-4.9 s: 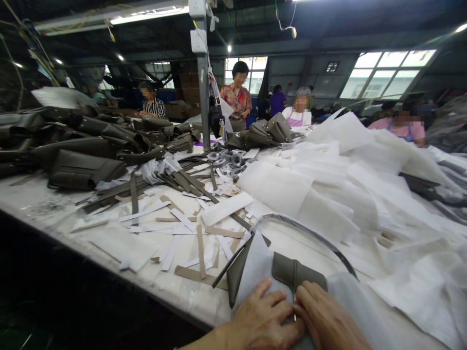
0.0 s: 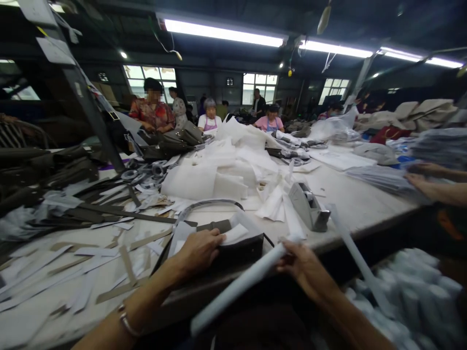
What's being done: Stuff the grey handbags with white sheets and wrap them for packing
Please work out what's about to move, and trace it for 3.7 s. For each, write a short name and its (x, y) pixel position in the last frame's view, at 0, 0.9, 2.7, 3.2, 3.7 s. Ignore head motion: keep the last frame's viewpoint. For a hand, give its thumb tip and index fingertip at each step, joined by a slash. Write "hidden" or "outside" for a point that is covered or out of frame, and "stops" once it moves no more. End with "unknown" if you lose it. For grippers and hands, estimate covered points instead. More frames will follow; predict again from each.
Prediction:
grey handbag with white sheet wrapping: (215, 243) (214, 242) (214, 231) (214, 233) (213, 236)
folded white foam strip: (223, 239) (209, 248) (224, 236) (214, 241) (208, 243)
left hand: (215, 250)/(224, 244) (215, 259)/(228, 241) unknown
right hand: (283, 239)/(287, 245) (342, 240)/(354, 227) (233, 238)/(232, 244) (233, 248)/(228, 241) (229, 250)/(226, 235)

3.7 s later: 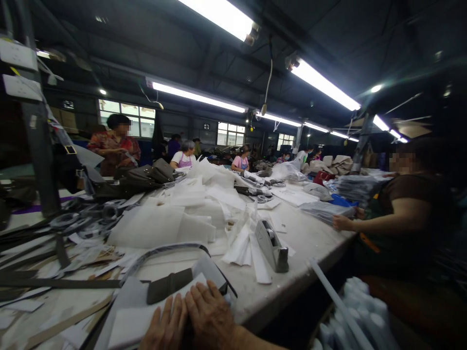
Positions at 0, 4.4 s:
folded white foam strip: (161, 313) (150, 314)
left hand: (176, 325)/(185, 305) (155, 333)/(176, 307)
right hand: (187, 317)/(185, 296) (232, 242)/(234, 251)

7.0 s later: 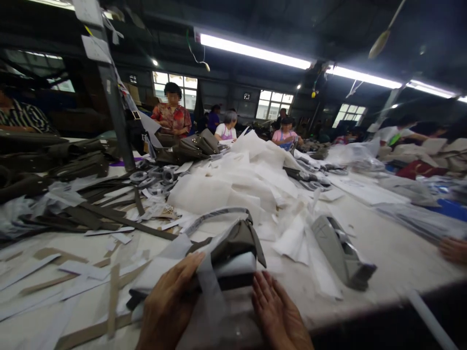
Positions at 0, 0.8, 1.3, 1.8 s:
grey handbag with white sheet wrapping: (208, 264) (215, 251) (215, 259) (214, 267)
white foam roll: (233, 266) (220, 262) hidden hidden
clear tape strip: (210, 290) (231, 272) (237, 266) (237, 266)
right hand: (272, 282)/(265, 277) (232, 259)/(231, 268) unknown

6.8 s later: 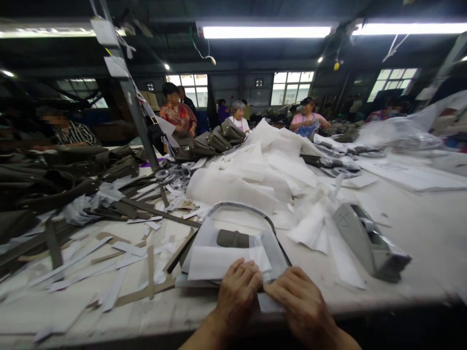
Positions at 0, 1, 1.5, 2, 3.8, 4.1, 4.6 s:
clear tape strip: (263, 282) (256, 262) (256, 257) (256, 252) (258, 255) (258, 255) hidden
clear tape strip: hidden hidden hidden hidden hidden (279, 268) (254, 259)
right hand: (280, 295)/(265, 295) (259, 261)/(265, 271) unknown

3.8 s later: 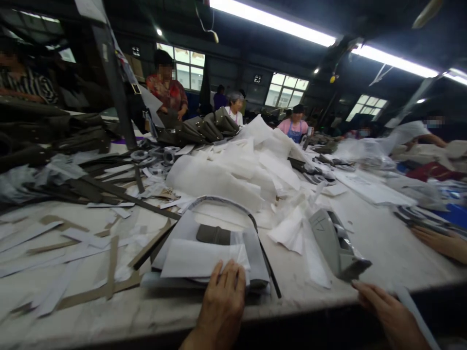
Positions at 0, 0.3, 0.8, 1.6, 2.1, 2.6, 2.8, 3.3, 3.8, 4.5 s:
folded white foam strip: (204, 260) (206, 261) (204, 263) (206, 261) (206, 260) (206, 257) (208, 259) (211, 262) (213, 264) (216, 260)
clear tape strip: hidden (261, 270) (235, 257) (235, 249) (235, 253) stops
left hand: (239, 287)/(245, 269) (242, 286)/(244, 269) (245, 288)/(247, 269) (242, 283)/(246, 269) (242, 283)/(245, 268) (188, 269)/(192, 239) (175, 274)/(178, 232) (170, 261)/(178, 244) (176, 281)/(186, 266) (176, 284)/(192, 268)

